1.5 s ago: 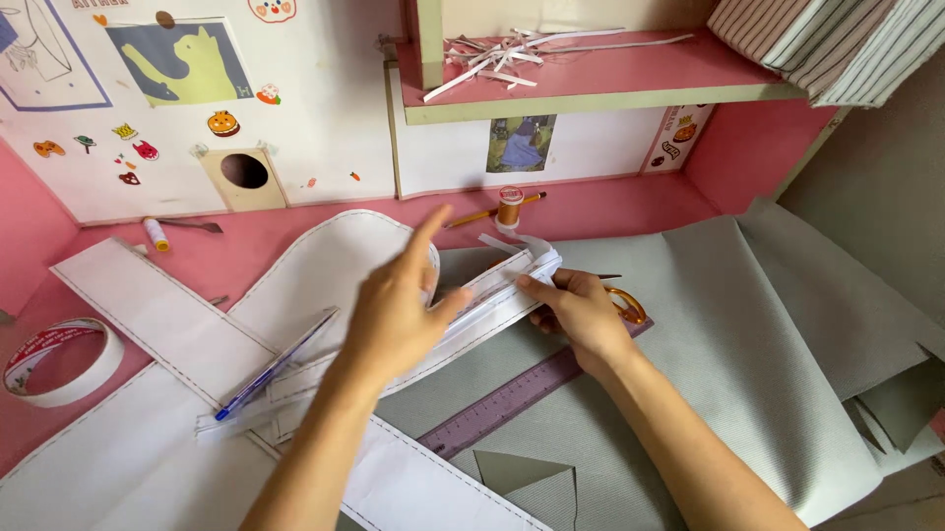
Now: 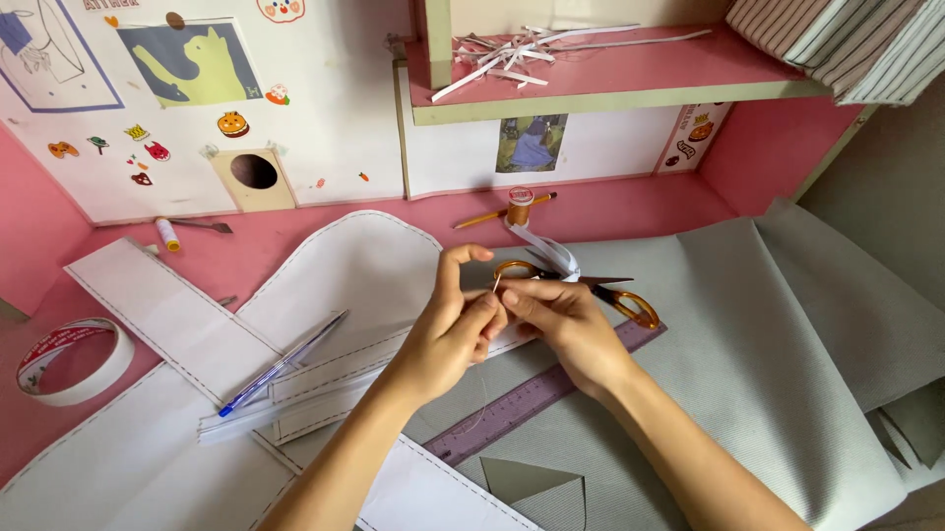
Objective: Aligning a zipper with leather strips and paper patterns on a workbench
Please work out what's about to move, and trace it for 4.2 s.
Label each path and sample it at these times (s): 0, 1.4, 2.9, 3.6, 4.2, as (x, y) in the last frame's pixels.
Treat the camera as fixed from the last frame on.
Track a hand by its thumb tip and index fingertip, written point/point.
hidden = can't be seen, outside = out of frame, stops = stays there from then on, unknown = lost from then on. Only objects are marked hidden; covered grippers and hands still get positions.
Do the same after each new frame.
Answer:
white zipper with paper-backed leather strips: (381, 366) (378, 374) (386, 367) (399, 357) (396, 359)
sewing needle with thread: (496, 283) (715, 231) (500, 320) hidden hidden
left hand: (484, 299)/(493, 260) (494, 314)/(486, 320) (488, 362)/(482, 338) (469, 351)/(478, 367) (464, 342)/(471, 356)
right hand: (494, 295)/(480, 284) (701, 254)/(713, 230) (504, 315)/(499, 324) stops

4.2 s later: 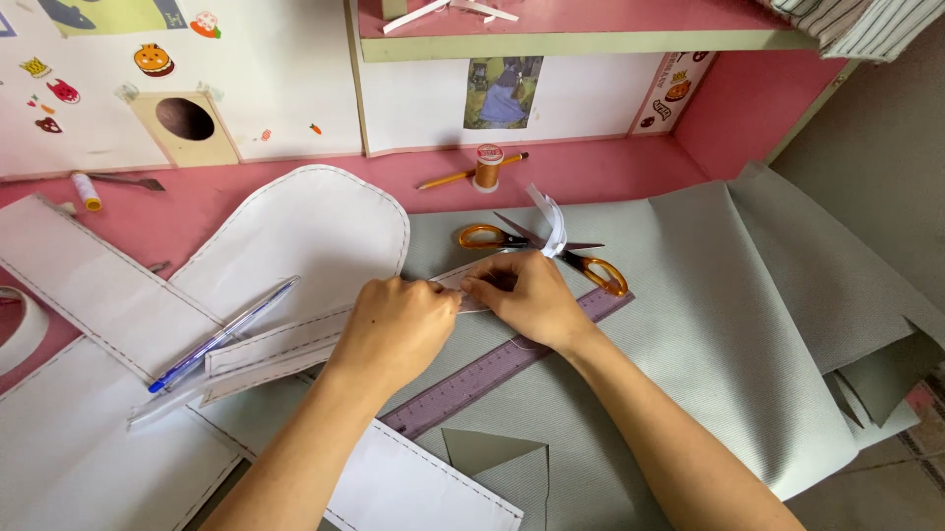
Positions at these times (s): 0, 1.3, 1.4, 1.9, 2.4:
white zipper with paper-backed leather strips: (351, 329) (418, 303) (411, 312) (386, 344) (369, 361)
left hand: (427, 310)/(434, 325) (428, 288)/(428, 289) (433, 288)/(435, 287) (444, 297)/(447, 298) (450, 300)/(411, 310)
right hand: (467, 284)/(466, 283) (627, 182)/(620, 172) (552, 213)/(554, 194) (480, 266)/(474, 269) (457, 287)/(464, 296)

